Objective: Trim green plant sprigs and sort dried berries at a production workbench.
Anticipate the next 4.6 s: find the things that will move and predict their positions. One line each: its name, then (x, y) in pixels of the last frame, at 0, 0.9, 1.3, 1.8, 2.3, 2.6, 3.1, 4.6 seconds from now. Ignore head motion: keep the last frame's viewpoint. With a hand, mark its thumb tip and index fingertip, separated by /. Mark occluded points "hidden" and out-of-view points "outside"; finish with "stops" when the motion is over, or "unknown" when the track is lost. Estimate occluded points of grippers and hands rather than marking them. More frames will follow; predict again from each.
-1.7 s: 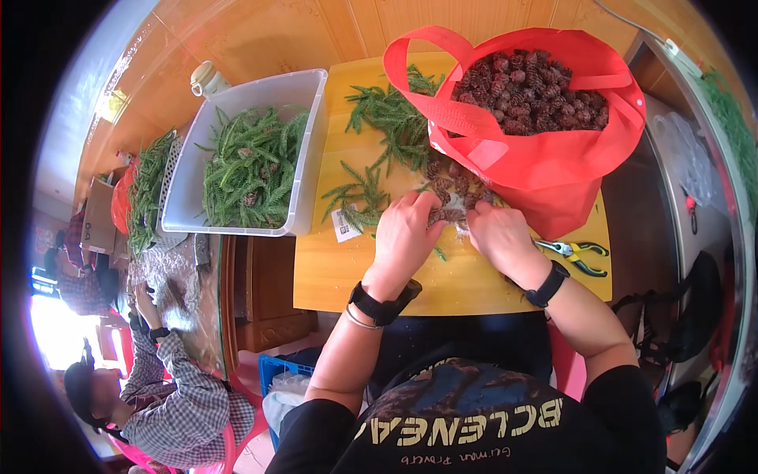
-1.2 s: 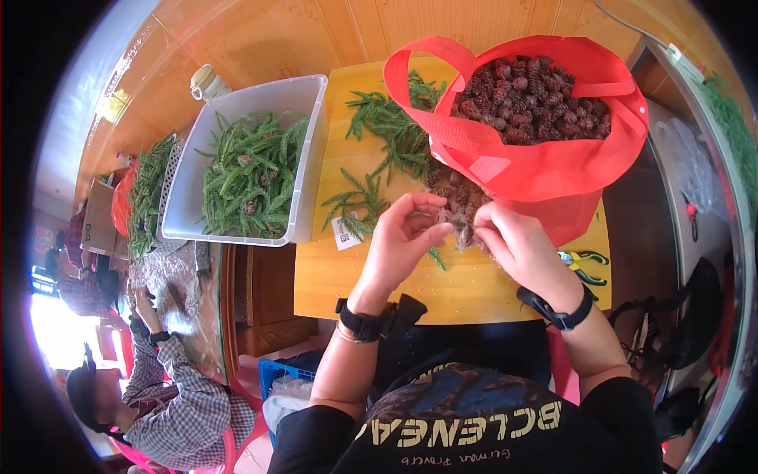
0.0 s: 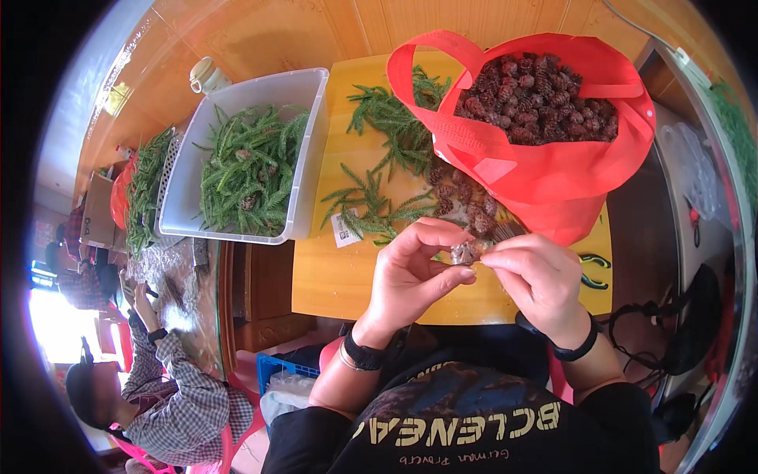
small brown pine cone: (464, 252) (462, 266) (464, 270) (463, 281) (460, 314) (466, 304) (462, 267) (469, 282)
thin brown wire: (481, 251) (481, 262) (480, 269) (479, 272) (476, 265) (474, 260) (470, 252) (497, 266)
left hand: (465, 274)/(461, 238) (446, 270)/(458, 249) (458, 281)/(462, 257) (447, 278)/(458, 263) (461, 303)/(461, 293) (471, 304)/(470, 291) (465, 279)/(467, 259) (472, 296)/(475, 272)
right hand: (497, 261)/(491, 257) (496, 263)/(500, 258) (493, 268)/(490, 265) (485, 277)/(488, 260) (496, 295)/(454, 294) (499, 282)/(463, 270) (511, 257)/(483, 221) (483, 282)/(491, 270)

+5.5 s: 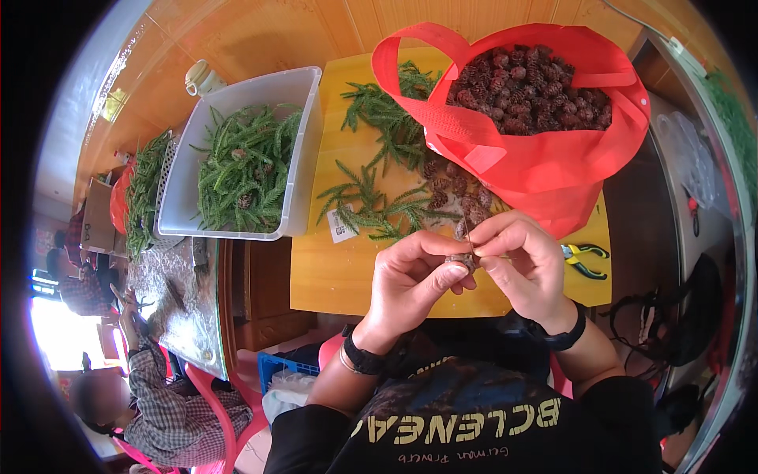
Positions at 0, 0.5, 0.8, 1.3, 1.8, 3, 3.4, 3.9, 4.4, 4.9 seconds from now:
small brown pine cone: (462, 263) (455, 257) (453, 253) (445, 253) (444, 255) (450, 265) (451, 263) (449, 255) stops
yellow and black pliers: (579, 257) (579, 257) (569, 255) (594, 260) (545, 271) (524, 276) stops
thin brown wire: (483, 256) (463, 242) (455, 234) (445, 234) (444, 238) (454, 243) (454, 242) (456, 225) stops
left hand: (460, 271)/(464, 250) (452, 259)/(449, 245) (448, 259)/(447, 240) (440, 266)/(441, 237) (434, 260)/(437, 237) (443, 270)/(442, 248) (444, 271)/(444, 248) (456, 264)/(445, 243) (458, 259)/(449, 239) (464, 261)/(444, 234)
right hand: (480, 260)/(485, 255) (556, 266)/(561, 240) (578, 276)/(584, 250) (608, 276)/(615, 259) (554, 293)/(558, 272) (537, 300)/(555, 280) (535, 296)/(550, 281) (528, 290)/(551, 283) stops

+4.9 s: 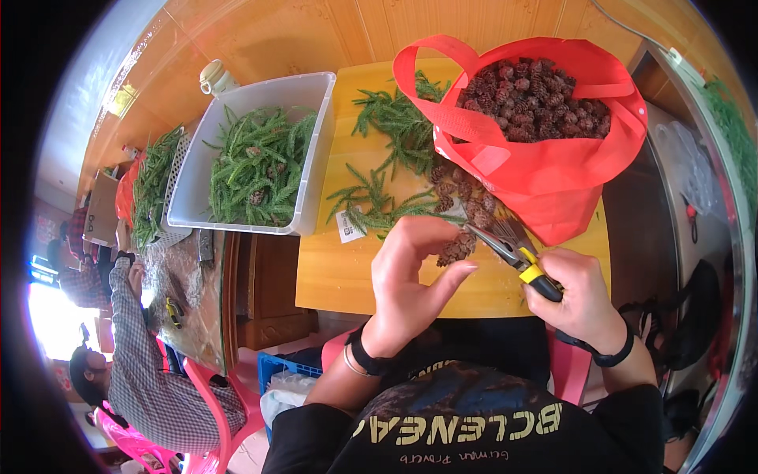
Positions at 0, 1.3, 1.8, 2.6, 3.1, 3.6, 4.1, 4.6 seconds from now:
small brown pine cone: (457, 246) (456, 232) (448, 243) (465, 268) (472, 259) (492, 253) (492, 250) (488, 243)
yellow and black pliers: (526, 267) (553, 263) (553, 259) (548, 254) stops
green sprig ring: (409, 209) (409, 209) (409, 209) (409, 209) (409, 209) (415, 223) (409, 220) (431, 234)
thin brown wire: (465, 222) (483, 231) (479, 237) (474, 247) (480, 248) hidden hidden hidden
left hand: (469, 256)/(451, 229) (453, 246)/(441, 228) (450, 254)/(445, 229) (465, 277)/(472, 250) (469, 277)/(462, 246) (414, 247)/(407, 231) (391, 236)/(399, 221) (405, 250)/(426, 237)
right hand: (535, 287)/(551, 281) (560, 288)/(579, 279) (563, 290)/(570, 275) (477, 272)/(465, 234) (481, 256)/(467, 243) (496, 244)/(488, 241) (491, 237)/(482, 239) (461, 246)/(477, 241)

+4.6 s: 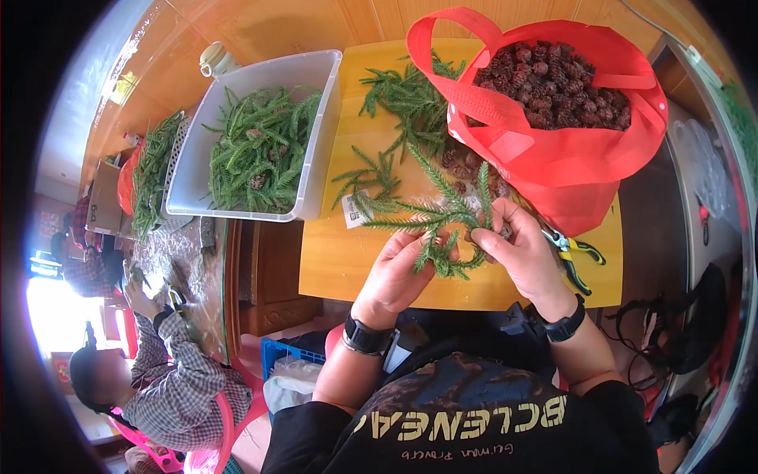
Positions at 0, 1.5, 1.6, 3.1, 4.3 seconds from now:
green sprig ring: (444, 225) (458, 278) (459, 279) (454, 271) (471, 280)
left hand: (414, 240)/(438, 227) (465, 292)/(467, 260) (466, 292)/(469, 263) (458, 270)/(459, 244) (457, 249)/(458, 237)
right hand: (474, 238)/(491, 232) (473, 255)/(470, 248) (472, 256)/(469, 249) (481, 264)/(505, 246) (481, 267)/(515, 246)

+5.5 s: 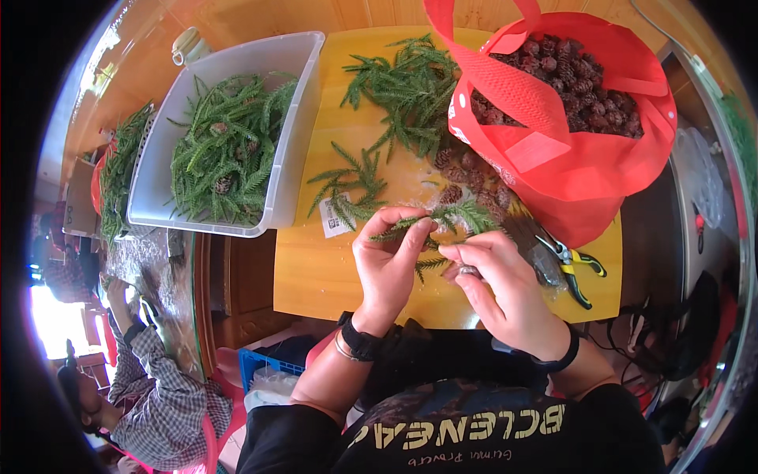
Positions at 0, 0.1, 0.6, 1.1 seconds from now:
small brown pine cone: (469, 273) (462, 269) (461, 242) (469, 250)
green sprig ring: (441, 230) (440, 229) (447, 232) (452, 241)
left hand: (425, 223)/(420, 212) (421, 223)/(416, 211) (435, 233)/(433, 223) (452, 247)/(450, 234)
right hand: (465, 276)/(456, 259) (461, 272)/(458, 252) (458, 253)/(470, 216) (467, 261)/(480, 206)

